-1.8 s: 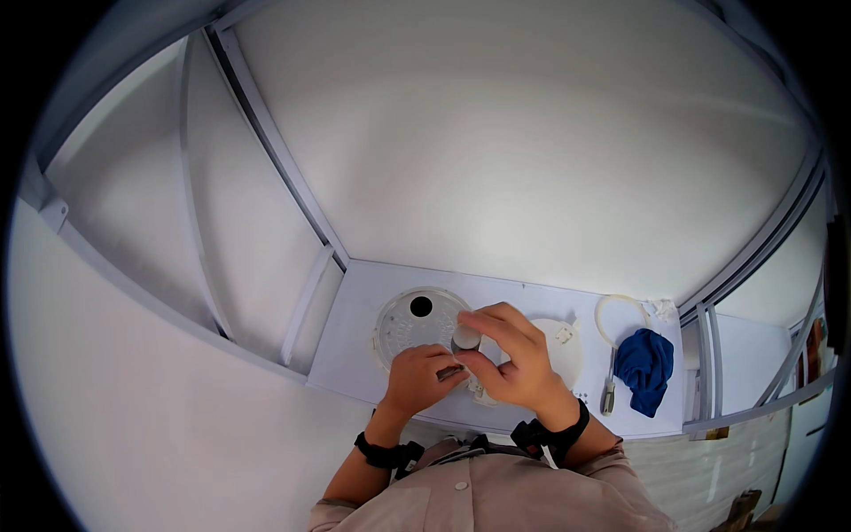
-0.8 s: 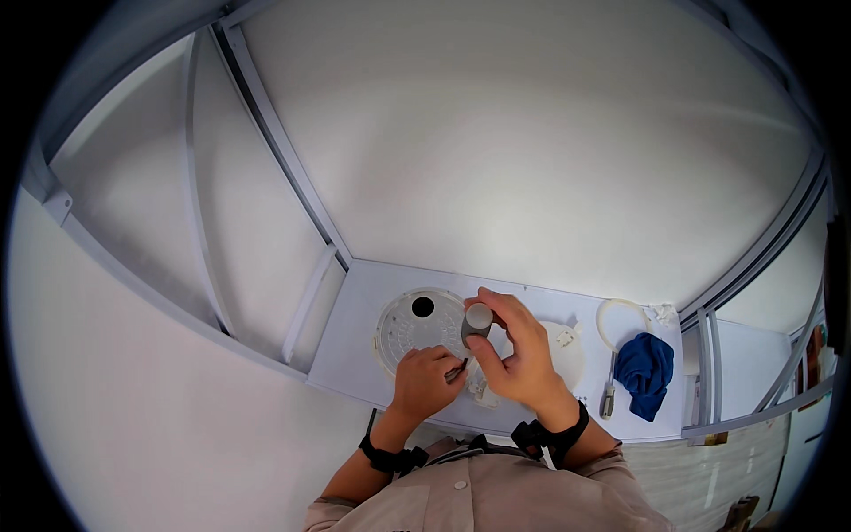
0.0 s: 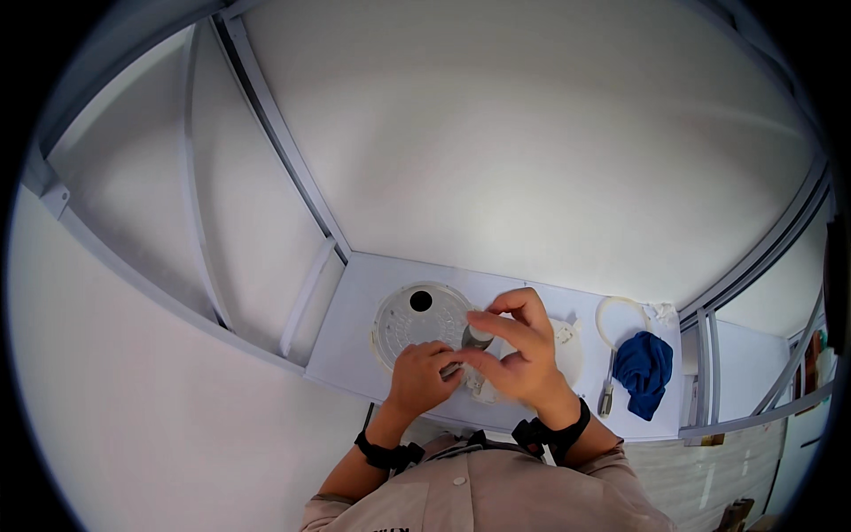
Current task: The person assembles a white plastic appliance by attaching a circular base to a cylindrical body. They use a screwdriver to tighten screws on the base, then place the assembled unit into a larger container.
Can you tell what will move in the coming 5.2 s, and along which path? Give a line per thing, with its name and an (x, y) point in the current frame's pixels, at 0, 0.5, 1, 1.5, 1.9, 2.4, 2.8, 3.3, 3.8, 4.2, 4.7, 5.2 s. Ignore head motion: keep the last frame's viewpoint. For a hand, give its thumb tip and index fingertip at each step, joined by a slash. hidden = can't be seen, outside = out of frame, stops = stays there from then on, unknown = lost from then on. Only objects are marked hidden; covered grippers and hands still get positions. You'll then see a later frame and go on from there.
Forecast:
grey-handled screwdriver: (473, 340) (477, 341) (473, 336) (466, 337) (466, 348) (474, 357) (489, 360) (507, 369) (500, 371) (499, 372) (508, 371) (535, 358)
left hand: (459, 371)/(456, 363) (461, 369)/(460, 345) (460, 351)/(465, 324) (476, 368)/(473, 326) (475, 365)/(467, 330) (478, 369)/(473, 338) (492, 376)/(489, 343) (500, 379)/(503, 354) (496, 385)/(499, 357) (473, 373)/(480, 348) (463, 367)/(465, 355) (444, 363)/(445, 352)
right hand: (476, 342)/(472, 306) (480, 347)/(474, 316) (473, 345)/(474, 302) (473, 343)/(470, 300) (470, 362)/(461, 323) (475, 375)/(468, 333) (499, 378)/(501, 339) (519, 386)/(521, 349) (500, 389)/(509, 341) (506, 388)/(504, 346) (517, 387)/(518, 346) (547, 367)/(563, 330)

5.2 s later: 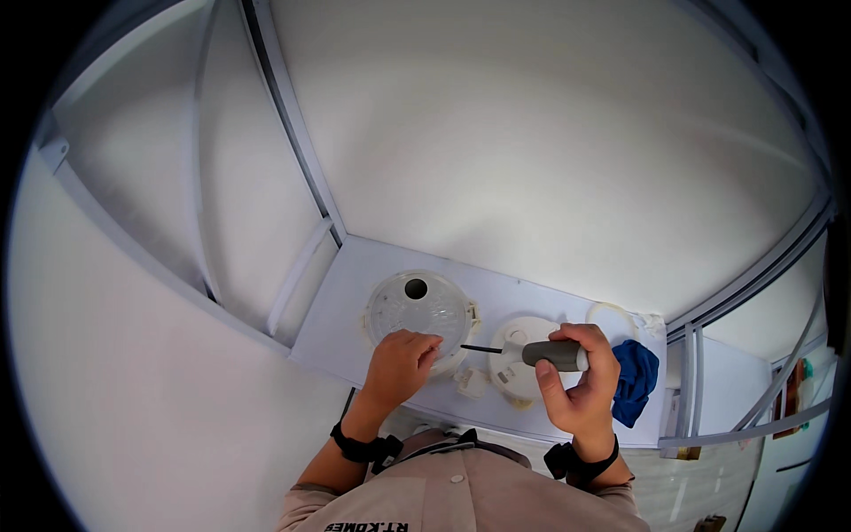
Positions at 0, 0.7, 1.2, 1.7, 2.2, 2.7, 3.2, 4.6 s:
grey-handled screwdriver: (532, 354) (505, 352) (474, 339) (496, 333) (575, 369) (580, 395) (559, 383) (578, 363)
round metal inner lid with hole: (419, 317) (419, 319) (418, 318) (434, 314) (524, 335) (545, 361) (524, 358) (527, 355)
left hand: (434, 353)/(436, 343) (380, 332)/(365, 325) (374, 329)/(365, 319) (391, 327)/(379, 314) (484, 347)/(470, 324) (512, 365)/(503, 344) (493, 367)/(483, 349) (538, 398)/(541, 373)
right hand: (542, 364)/(562, 328) (487, 338)/(492, 321) (459, 333)/(468, 319) (481, 329)/(490, 315) (562, 359)/(571, 351) (571, 387)/(578, 384) (550, 379)/(557, 374) (577, 345)/(577, 338)

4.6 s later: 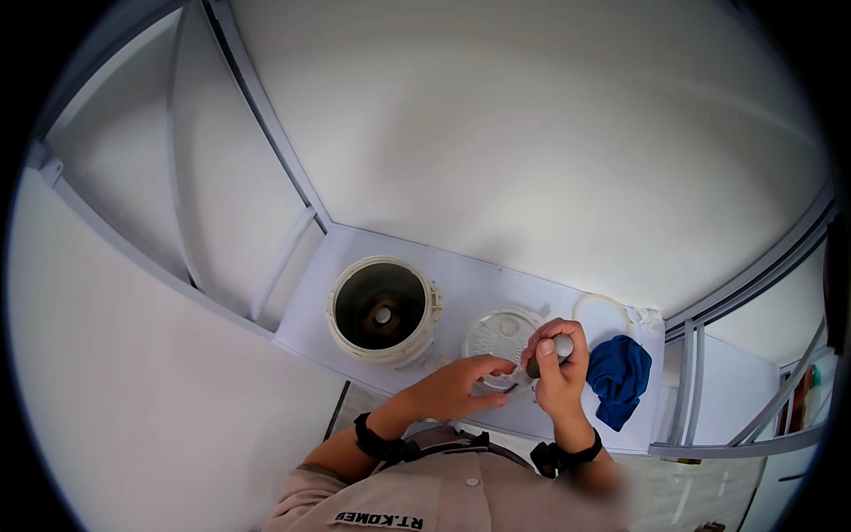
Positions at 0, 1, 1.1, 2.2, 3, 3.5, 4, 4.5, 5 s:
grey-handled screwdriver: (540, 360) (347, 264) (348, 263) (350, 266) (348, 261) (341, 259) (360, 252) (371, 256) (286, 236)
white plastic cooker rim ring: (382, 307) (382, 307) (382, 307) (382, 307) (389, 308) (383, 306) (381, 292) stops
left hand: (501, 394)/(507, 367) (355, 296)/(345, 288) (355, 296)/(346, 287) (354, 296)/(348, 287) (352, 295)/(346, 286) (344, 285)/(345, 277) (362, 280)/(353, 276) (367, 274)/(351, 279) (318, 269)/(300, 270)
right hand: (539, 340)/(542, 332) (364, 311)/(359, 283) (363, 311)/(358, 283) (364, 306)/(362, 280) (356, 358)/(370, 340) (354, 346)/(360, 343) (371, 335)/(374, 330) (384, 331)/(387, 326) (372, 337)/(374, 333)

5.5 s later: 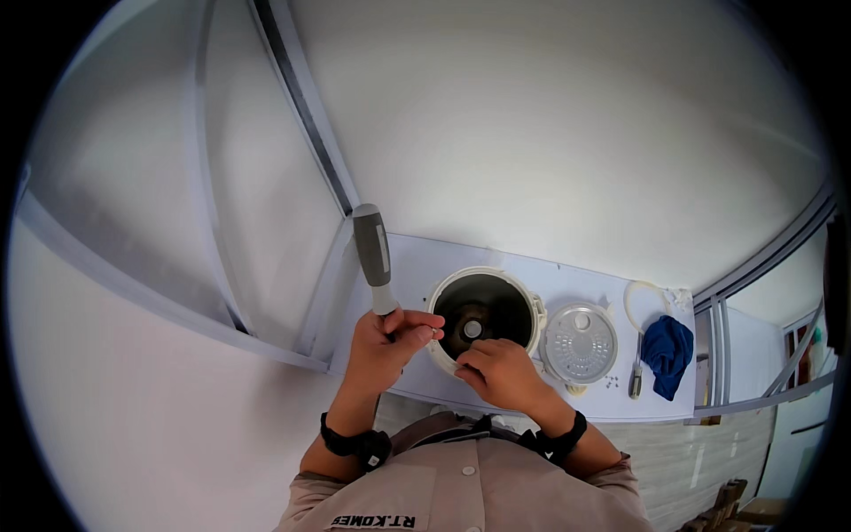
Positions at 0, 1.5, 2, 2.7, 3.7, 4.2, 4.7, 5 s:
grey-handled screwdriver: (379, 277) (526, 361) (601, 359) (641, 378) (612, 349) stops
left hand: (424, 330)/(393, 332) (504, 411)/(498, 394) (536, 410)/(534, 393) (544, 381)/(540, 395) (527, 346)/(510, 346) (533, 347)/(519, 348) stops
right hand: (459, 374)/(465, 366) (533, 386)/(531, 345) (593, 362)/(616, 343) (625, 374)/(626, 369) (601, 352)/(603, 350) (600, 350)/(602, 345) (600, 352)/(605, 347) (604, 348)/(612, 342)

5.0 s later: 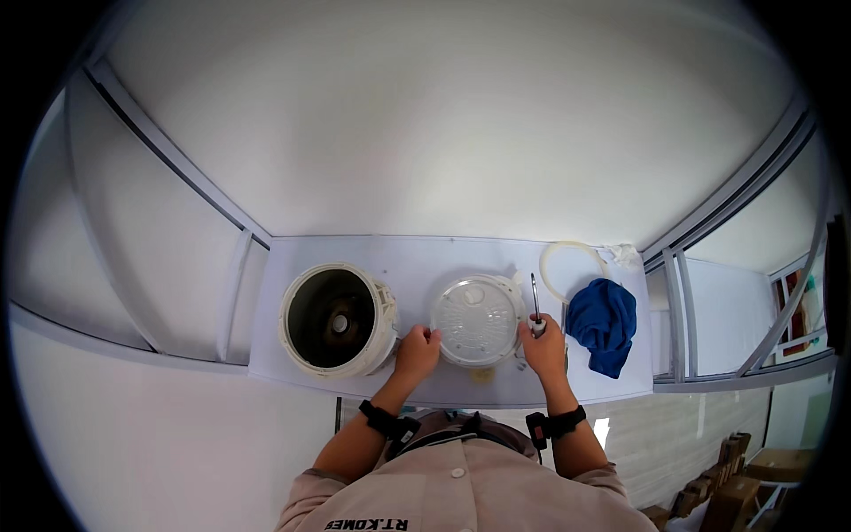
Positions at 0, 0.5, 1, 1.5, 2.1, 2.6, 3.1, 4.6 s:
grey-handled screwdriver: (537, 322) (528, 321) (538, 320) (555, 311) (479, 297) (422, 300) (401, 305) (401, 304)
round metal inner lid with hole: (475, 321) (476, 320) (485, 317) (484, 309) (401, 310) (352, 316) (337, 318) (339, 318)
left hand: (437, 330)/(429, 335) (442, 332)/(431, 337) (448, 329)/(436, 333) (444, 331)/(426, 332) (360, 339)/(347, 344) (318, 346)/(305, 350) (301, 343)/(290, 347) (312, 349)/(289, 325)
right hand: (521, 324)/(534, 316) (514, 329)/(528, 317) (524, 326)/(536, 316) (533, 314)/(544, 302) (454, 309)/(463, 288) (400, 316)/(412, 290) (383, 319)/(397, 293) (389, 313)/(392, 284)

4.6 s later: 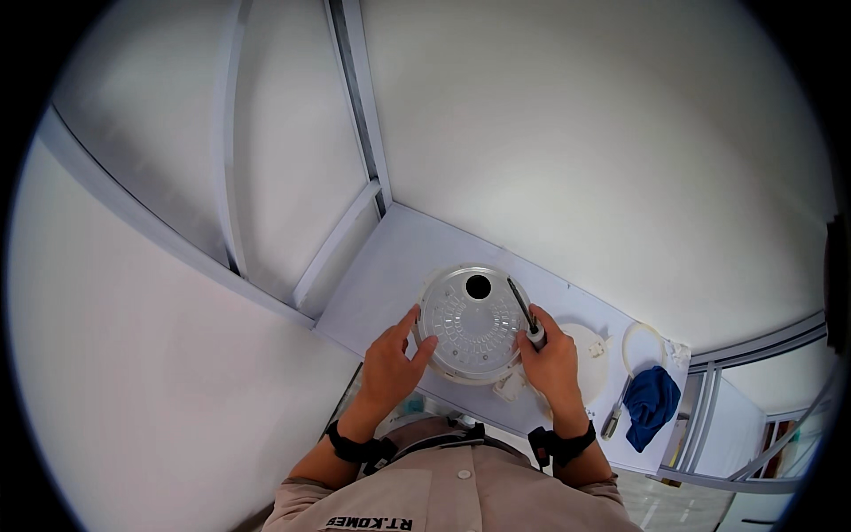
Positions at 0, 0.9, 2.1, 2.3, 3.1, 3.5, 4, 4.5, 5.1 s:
grey-handled screwdriver: (535, 331) (533, 331) (524, 334) (534, 330) (535, 330) (536, 330) (535, 328) (542, 333) (566, 347)
left hand: (434, 340)/(413, 306) (433, 343)/(417, 305) (431, 341)/(415, 303) (430, 340)/(416, 303) (428, 340)/(413, 305) (428, 339)/(412, 304) (421, 336)/(409, 305) (421, 339)/(402, 307) (440, 349)/(454, 332)
right hand: (521, 335)/(532, 309) (517, 335)/(529, 308) (517, 337)/(529, 309) (520, 333)/(528, 308) (519, 329)/(526, 305) (518, 328)/(526, 304) (518, 330)/(529, 302) (524, 331)/(533, 305) (545, 340)/(554, 319)

